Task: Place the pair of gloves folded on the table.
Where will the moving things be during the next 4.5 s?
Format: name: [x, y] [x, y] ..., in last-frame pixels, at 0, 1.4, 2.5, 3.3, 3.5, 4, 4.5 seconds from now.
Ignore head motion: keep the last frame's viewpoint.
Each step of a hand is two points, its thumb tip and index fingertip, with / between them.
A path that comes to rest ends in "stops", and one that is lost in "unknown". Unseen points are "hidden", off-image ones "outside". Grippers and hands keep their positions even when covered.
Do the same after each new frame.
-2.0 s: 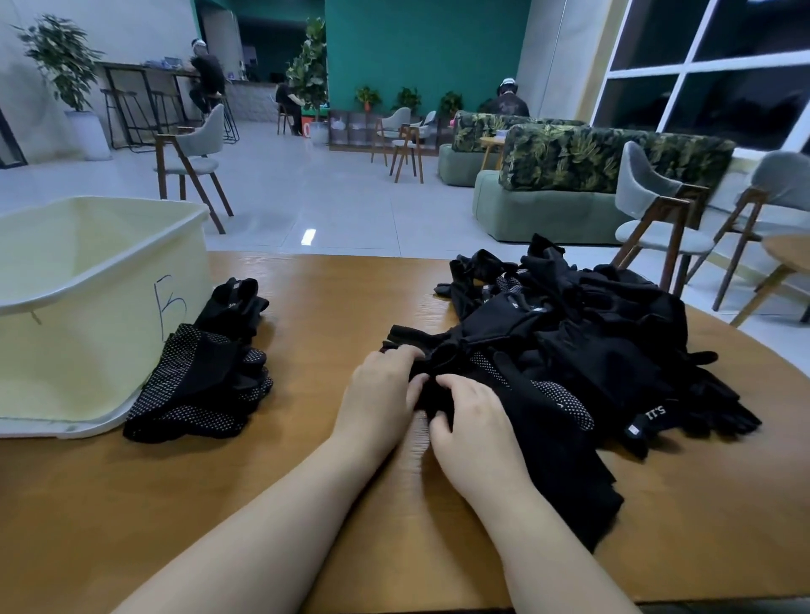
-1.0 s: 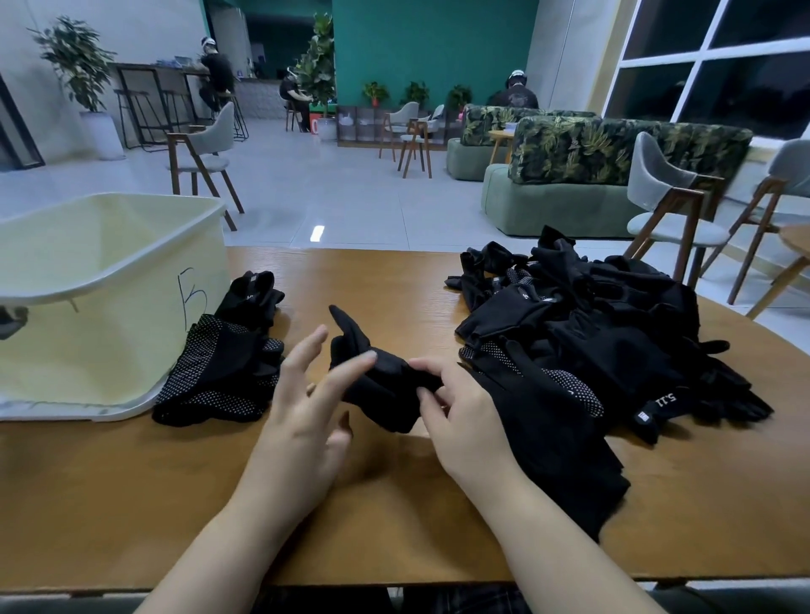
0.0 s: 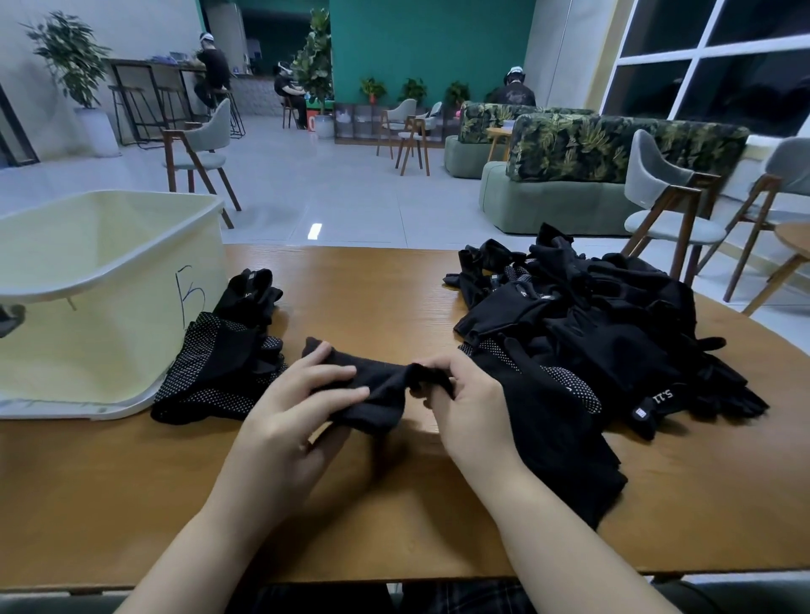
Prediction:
black fingerless glove: [364, 386] [390, 422] [396, 424] [396, 431] [395, 431] [375, 468] [392, 472]
black fingerless glove with 5.11 label: [502, 311] [491, 313] [438, 299] [385, 350] [383, 326] [377, 381] [384, 396]
left hand: [351, 410]/[367, 386] [364, 448]/[360, 426] [354, 447]/[367, 413] [354, 447]/[368, 422] [355, 448]/[366, 419] [354, 453]/[364, 420] [359, 475]/[354, 448]
right hand: [425, 383]/[415, 375] [499, 337]/[487, 326] [454, 323]/[446, 284] [433, 342]/[422, 333] [419, 315]/[430, 309] [374, 426]/[365, 392] [398, 400]/[385, 379]

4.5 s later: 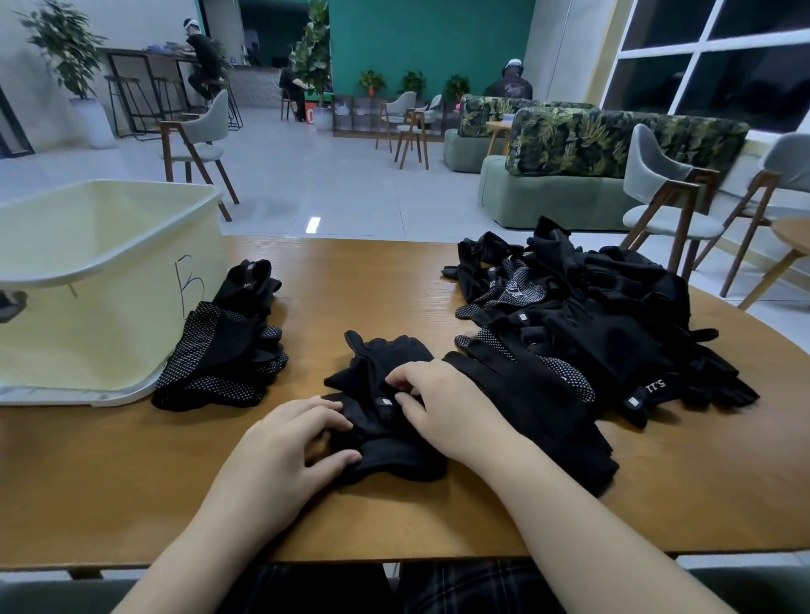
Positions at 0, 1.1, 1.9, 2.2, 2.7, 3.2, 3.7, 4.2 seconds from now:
black fingerless glove: [390, 458] [345, 451] [402, 464] [403, 461] [401, 460] [383, 454] [376, 398] [365, 392]
black fingerless glove with 5.11 label: [382, 384] [385, 380] [388, 396] [385, 394] [380, 397] [377, 394] [377, 368] [360, 362]
left hand: [357, 461]/[352, 435] [357, 460]/[340, 433] [337, 467]/[374, 430] [336, 468]/[371, 435] [342, 459]/[368, 432] [361, 474]/[366, 413] [352, 367]/[347, 349] [346, 361]/[334, 354]
right hand: [396, 389]/[383, 368] [364, 443]/[359, 389] [405, 370]/[409, 333] [411, 374]/[380, 329] [402, 378]/[382, 354] [398, 472]/[379, 415] [392, 368]/[394, 357] [368, 358]/[367, 335]

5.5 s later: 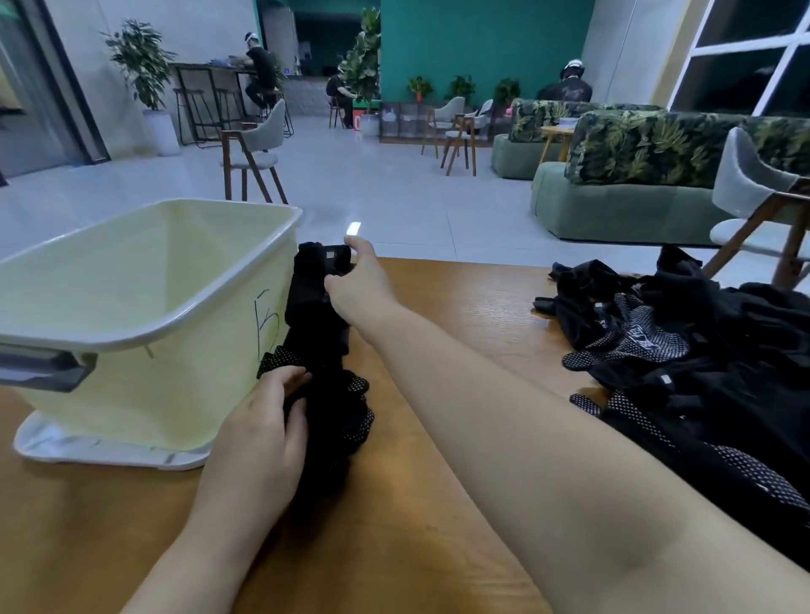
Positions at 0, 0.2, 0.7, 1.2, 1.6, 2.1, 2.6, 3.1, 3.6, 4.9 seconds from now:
black fingerless glove: [314, 294] [311, 307] [304, 310] [312, 319] [307, 315] [320, 318] stops
black fingerless glove with 5.11 label: [318, 268] [318, 288] [312, 287] [319, 298] [314, 294] [325, 298] stops
black fingerless glove: [766, 399] [766, 399] [766, 399] [766, 399] [766, 399] [766, 399] [766, 399] [766, 399] [761, 419] [491, 500]
left hand: [299, 401]/[305, 368] [302, 406]/[307, 374] [304, 407]/[309, 377] [306, 407]/[316, 377] [306, 408]/[314, 376] [310, 401]/[318, 375] [413, 452]/[420, 422] [542, 497]/[535, 448] [578, 511]/[559, 425] [511, 534]/[534, 532]
right hand: [337, 284]/[344, 240] [322, 306]/[336, 285] [314, 294]/[313, 279] [318, 319]/[330, 310] [299, 306]/[321, 271] [323, 326]/[346, 266] [476, 377]/[470, 340] [775, 463]/[737, 433] outside [726, 451]/[712, 419]

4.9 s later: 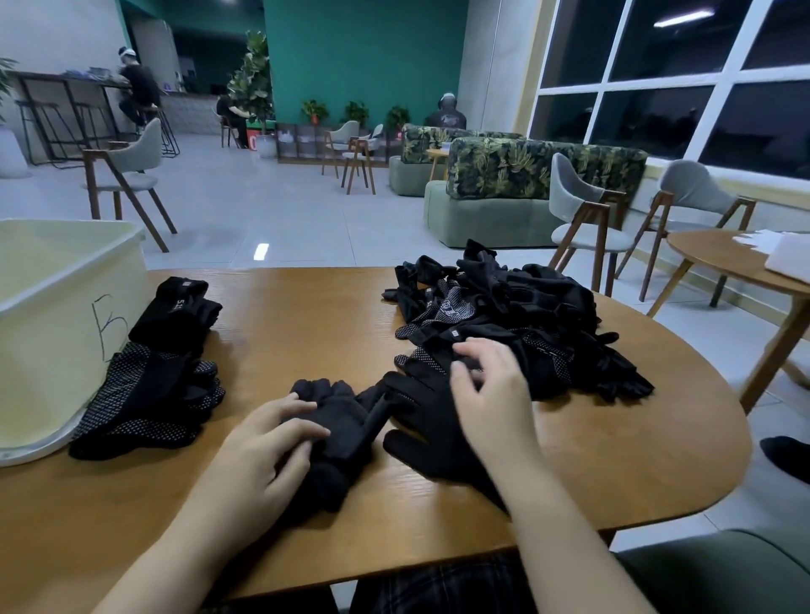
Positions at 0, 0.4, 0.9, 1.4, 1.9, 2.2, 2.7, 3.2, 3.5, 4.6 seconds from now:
black fingerless glove: [487, 342] [491, 344] [486, 311] [418, 351] [416, 325] [398, 293] [375, 318] [362, 340] [365, 327] [381, 327]
left hand: [309, 441]/[332, 441] [317, 458]/[341, 449] [312, 457]/[337, 444] [311, 458]/[335, 447] [315, 457]/[334, 450] [315, 457]/[335, 451] [353, 349]/[317, 288] [331, 331]/[356, 312] [362, 311]/[350, 297] [379, 353]/[387, 329]
right hand: [458, 365]/[451, 347] [520, 356]/[493, 345] [509, 314]/[512, 284] [434, 369]/[427, 345] [434, 307]/[441, 302] [409, 253]/[419, 253] [386, 290]/[395, 282] [416, 385]/[423, 351] [428, 378]/[433, 360] [460, 360]/[466, 360]

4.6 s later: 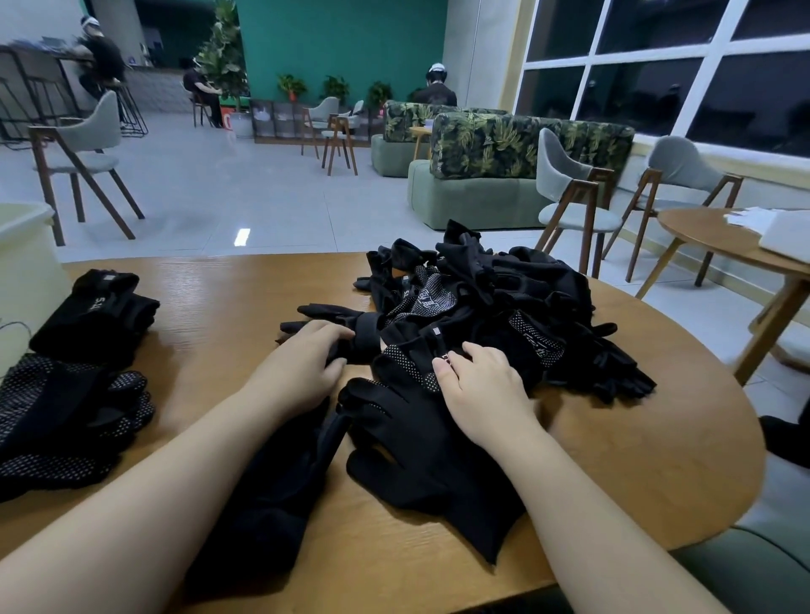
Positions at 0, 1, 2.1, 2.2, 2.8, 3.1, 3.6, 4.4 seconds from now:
black fingerless glove: [339, 328] [299, 319] stops
black fingerless glove with 5.11 label: [445, 344] [373, 357] [289, 381] [285, 399] [283, 347] [268, 389] [238, 312] [325, 329]
left hand: [344, 354]/[354, 325] [343, 377]/[363, 355] [267, 429]/[272, 421] [264, 445]/[275, 422] [224, 349]/[239, 340] [197, 422]/[269, 387] [230, 326]/[237, 296] [319, 377]/[339, 355]
right hand: [438, 360]/[447, 358] [419, 371]/[391, 359] [348, 401]/[313, 401] [338, 416]/[302, 413] [367, 353]/[351, 338] [376, 343]/[351, 330] [380, 340]/[357, 333] [500, 340]/[491, 319]

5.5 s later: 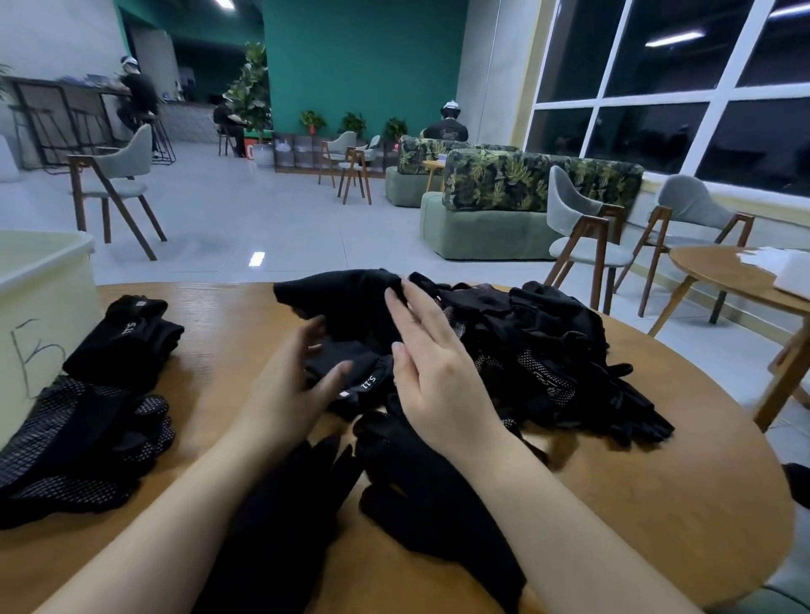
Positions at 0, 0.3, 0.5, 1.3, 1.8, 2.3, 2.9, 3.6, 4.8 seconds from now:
black fingerless glove with 5.11 label: [348, 301] [311, 306] [296, 314] [352, 325] [365, 360] stops
black fingerless glove: hidden hidden hidden hidden [398, 307] [398, 307] [398, 307] [394, 312] [283, 315]
left hand: [350, 361]/[334, 316] [304, 334]/[287, 282] [289, 359]/[259, 286] [273, 460]/[286, 429] [301, 507]/[324, 483] [291, 518]/[330, 477] [289, 517]/[328, 469] [276, 471]/[297, 454] [266, 338]/[277, 324]
right hand: [400, 340]/[394, 287] [353, 362]/[352, 302] [326, 388]/[335, 328] [360, 375]/[342, 342] [517, 387]/[500, 370] [462, 341]/[451, 316] [453, 361]/[448, 345] [412, 336]/[397, 330] [304, 348]/[319, 274]

